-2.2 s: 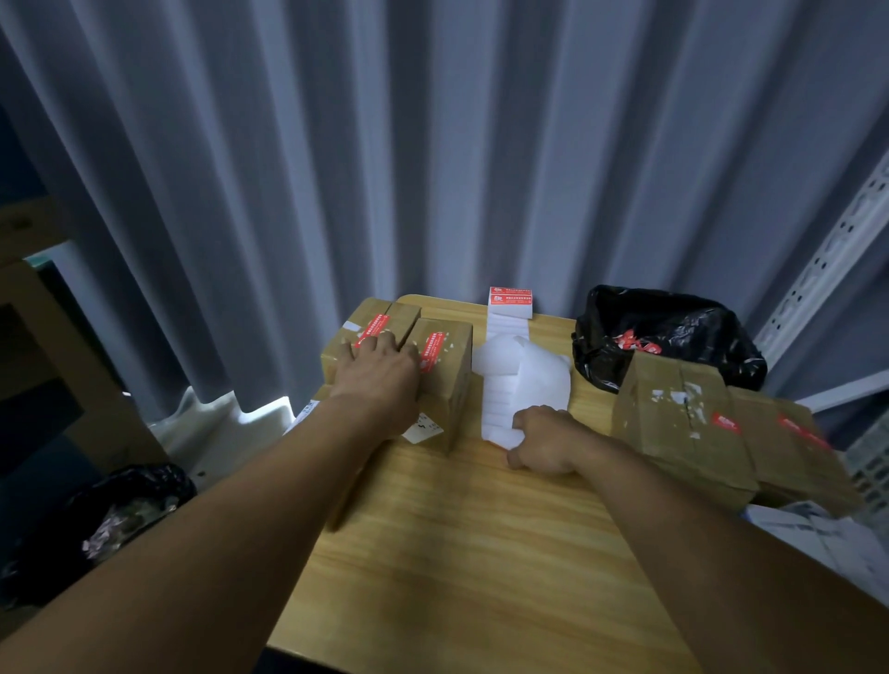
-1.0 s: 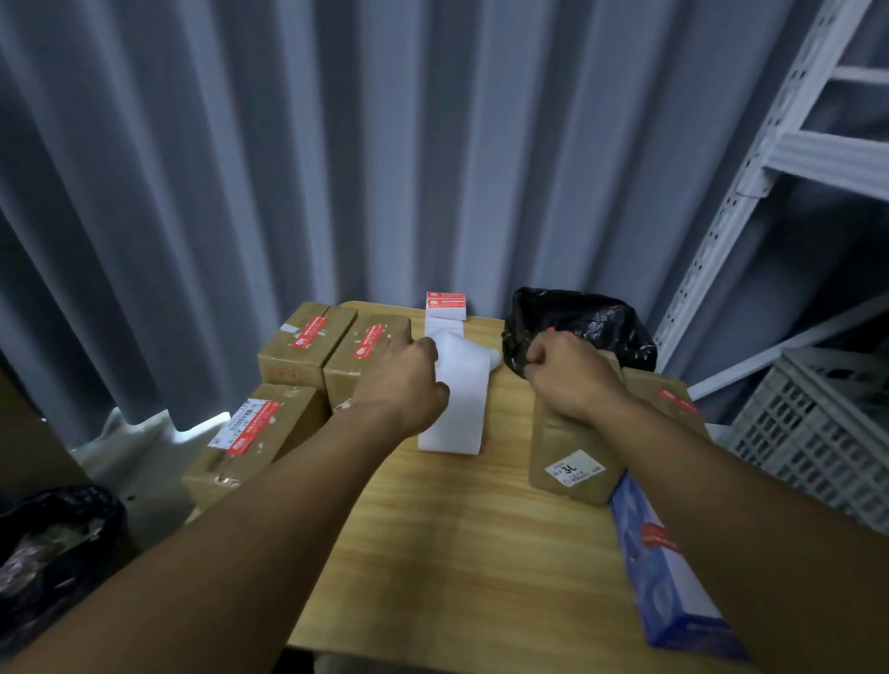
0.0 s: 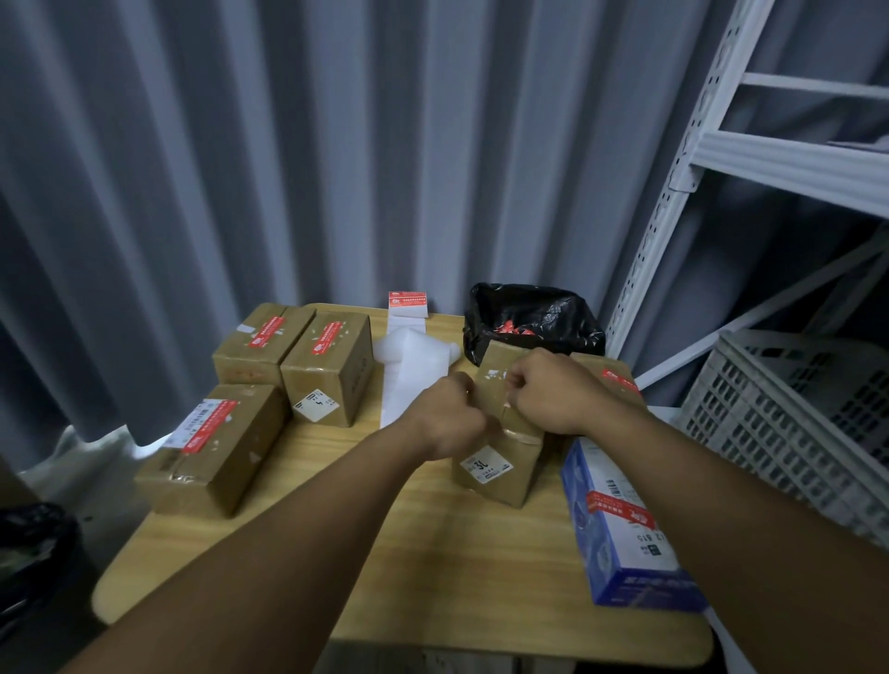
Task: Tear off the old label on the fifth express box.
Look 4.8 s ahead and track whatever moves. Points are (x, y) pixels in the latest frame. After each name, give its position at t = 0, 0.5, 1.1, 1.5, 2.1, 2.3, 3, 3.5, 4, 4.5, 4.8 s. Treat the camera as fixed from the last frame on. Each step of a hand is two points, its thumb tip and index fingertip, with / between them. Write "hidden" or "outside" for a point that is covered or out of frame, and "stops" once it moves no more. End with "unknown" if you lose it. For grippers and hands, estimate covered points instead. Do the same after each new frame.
cardboard express box with white label residue: (503, 434) (464, 480) (416, 498) (416, 495) (418, 498) (419, 499) (418, 492) (414, 487) stops
red sticker label: hidden (503, 446) (433, 473) (433, 473) (431, 471) (431, 469) (417, 431) (409, 426) (410, 426) (425, 394) (421, 391)
left hand: (488, 425)/(477, 399) (495, 485)/(445, 423) (406, 508)/(397, 438) (399, 495)/(399, 438) (402, 498)/(398, 435) (409, 523)/(402, 439) (391, 454)/(395, 416) (380, 443)/(390, 424) (376, 444)/(389, 424) (372, 508)/(393, 407) (399, 447)/(393, 398)
right hand: (515, 395)/(514, 408) (500, 403)/(483, 414) (444, 459)/(435, 449) (430, 458)/(430, 457) (431, 452)/(435, 453) (434, 451)/(436, 446) (414, 407)/(417, 416) (405, 404)/(409, 413) (408, 401)/(411, 409) (418, 386)/(428, 385) (418, 385)/(427, 383)

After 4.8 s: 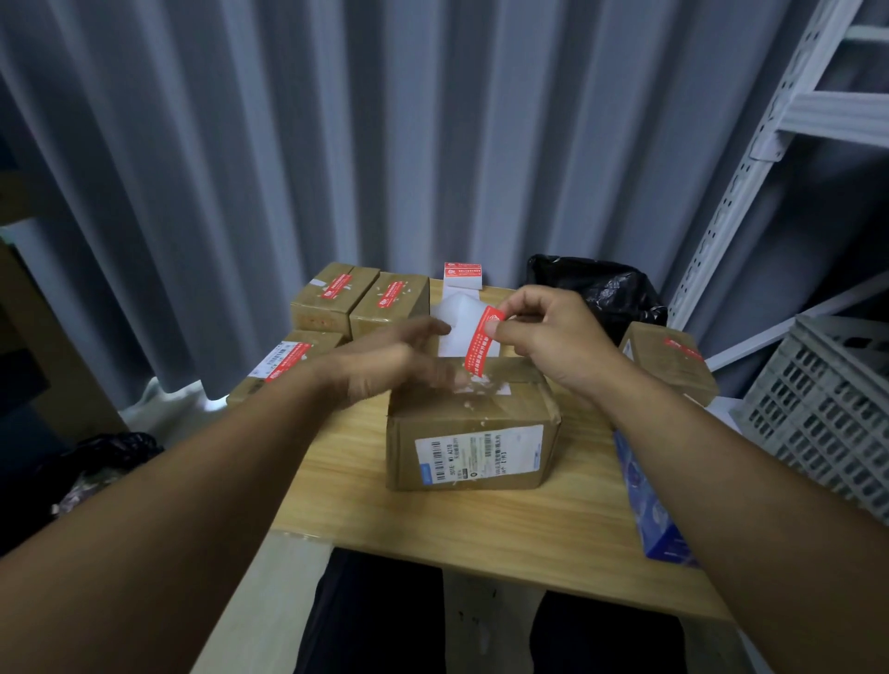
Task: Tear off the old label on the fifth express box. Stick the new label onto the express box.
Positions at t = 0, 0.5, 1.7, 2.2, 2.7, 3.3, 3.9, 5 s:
red sticker label: (482, 341) (475, 335) (465, 345) (455, 349) (467, 347) (470, 374) (467, 380) (467, 386)
left hand: (465, 379)/(458, 341) (443, 363)/(447, 341) (440, 369)/(445, 356) (439, 368)/(442, 355) (435, 353)/(438, 348) (441, 370)/(437, 363) (440, 378)/(435, 367) (438, 381)/(431, 373)
right hand: (484, 327)/(493, 324) (490, 329)/(489, 322) (480, 328)/(491, 344) (466, 331)/(487, 351) (495, 333)/(496, 345) (496, 370)/(503, 374) (490, 375)/(510, 387) (500, 381)/(515, 371)

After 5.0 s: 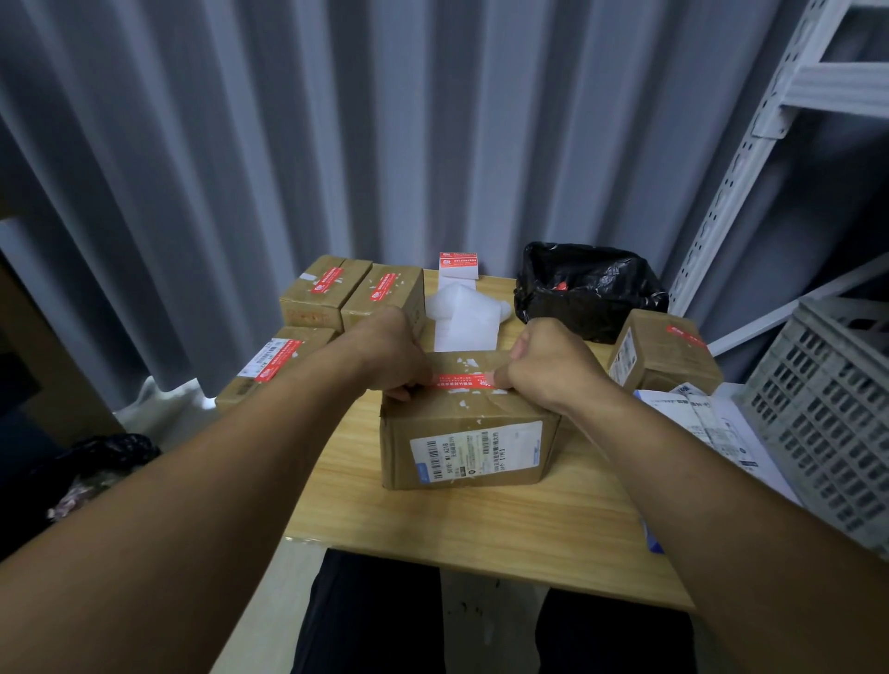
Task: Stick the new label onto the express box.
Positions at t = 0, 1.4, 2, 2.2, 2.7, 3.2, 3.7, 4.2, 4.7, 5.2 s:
red sticker label: (463, 381) (440, 379) (437, 381) (437, 380) (452, 378) (466, 377) stops
left hand: (433, 376)/(426, 368) (405, 373)/(409, 363) (401, 373)/(412, 362) (402, 375)/(409, 365) (402, 374)/(412, 365) (403, 371)/(407, 361) (444, 363)/(421, 362) (444, 364)/(420, 359) (435, 366)/(420, 359) (428, 365)/(416, 361)
right hand: (497, 375)/(512, 364) (441, 364)/(502, 330) (433, 341)/(492, 326) (440, 356)/(492, 332) (420, 364)/(488, 332) (476, 337)/(528, 329) (491, 351)/(532, 339) (502, 367)/(525, 351) (501, 361)/(530, 346) (501, 365)/(521, 356)

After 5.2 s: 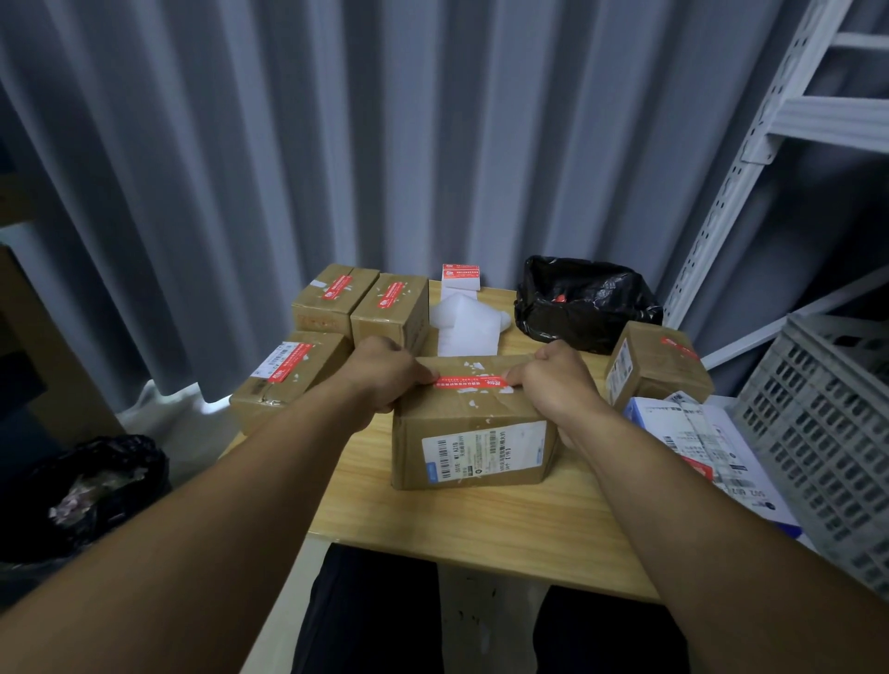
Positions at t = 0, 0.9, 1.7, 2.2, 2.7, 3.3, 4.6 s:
cardboard express box with white label residue: (474, 422) (493, 407) (492, 403) (490, 412) (494, 416) (504, 306) (490, 301)
red sticker label: (471, 381) (489, 413) hidden hidden hidden hidden hidden
red sticker label: hidden hidden (501, 378) (498, 398) (503, 401) (489, 292) (499, 298)
left hand: (436, 369)/(424, 366) (440, 354)/(431, 346) (447, 343)/(430, 335) (441, 381)/(426, 361) (467, 429)/(469, 354) (522, 350)/(497, 350) (517, 362)/(468, 338)
right hand: (504, 371)/(523, 363) (548, 357)/(560, 357) (543, 340)/(558, 355) (544, 378)/(555, 375) (557, 375)/(556, 374) (543, 308)/(541, 307) (524, 309)/(520, 314)

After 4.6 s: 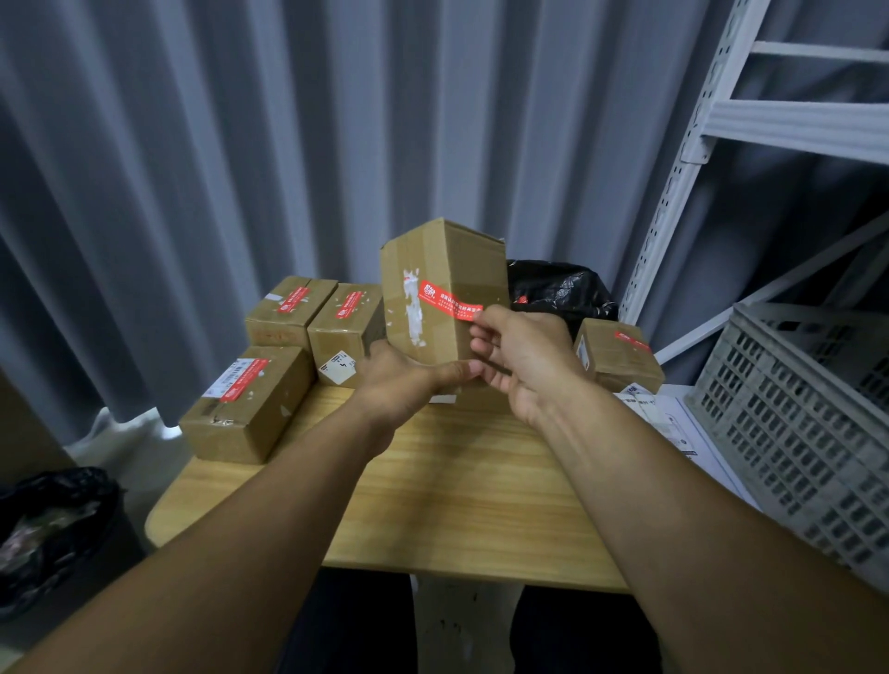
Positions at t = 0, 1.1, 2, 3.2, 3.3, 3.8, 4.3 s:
cardboard express box with white label residue: (444, 306) (433, 307) (429, 305) (436, 389) (439, 399) (441, 423) (442, 422)
red sticker label: (450, 303) (447, 303) (458, 301) (455, 298) (453, 307) (449, 333) (445, 343)
left hand: (473, 365)/(427, 344) (463, 361)/(378, 328) (461, 362)/(369, 313) (402, 422)/(392, 335) (398, 428)/(397, 337) (393, 440)/(414, 360) (414, 305)/(401, 325)
right hand: (475, 312)/(471, 318) (472, 311)/(466, 315) (475, 302)/(472, 305) (480, 302)/(479, 310) (484, 312)/(481, 317) (473, 333)/(474, 337) (468, 337)/(472, 342)

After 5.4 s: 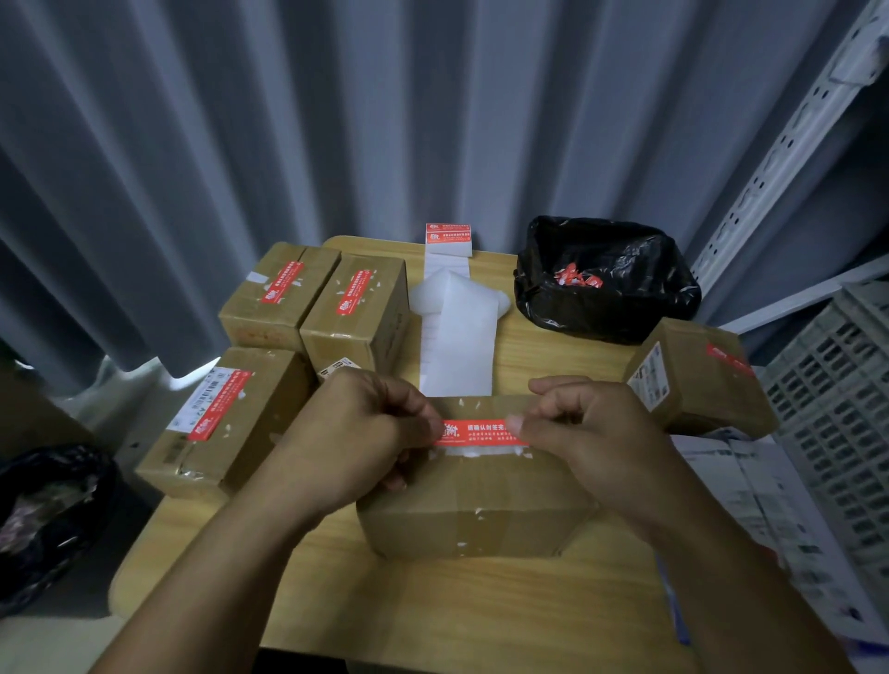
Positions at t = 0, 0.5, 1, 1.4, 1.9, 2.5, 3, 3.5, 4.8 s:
red sticker label: (479, 432) (478, 448) (497, 432) (476, 439) (473, 445) (472, 450) stops
left hand: (434, 423)/(445, 437) (434, 435)/(430, 413) (433, 437)/(439, 418) (443, 410)/(433, 435) (438, 421)/(433, 448) stops
right hand: (508, 424)/(517, 438) (501, 440)/(517, 448) (527, 425)/(530, 438) (507, 430)/(513, 445) (505, 435)/(516, 448) (498, 442)/(514, 448) (497, 446)/(516, 453) (500, 453)/(542, 423) (512, 429)/(537, 375)

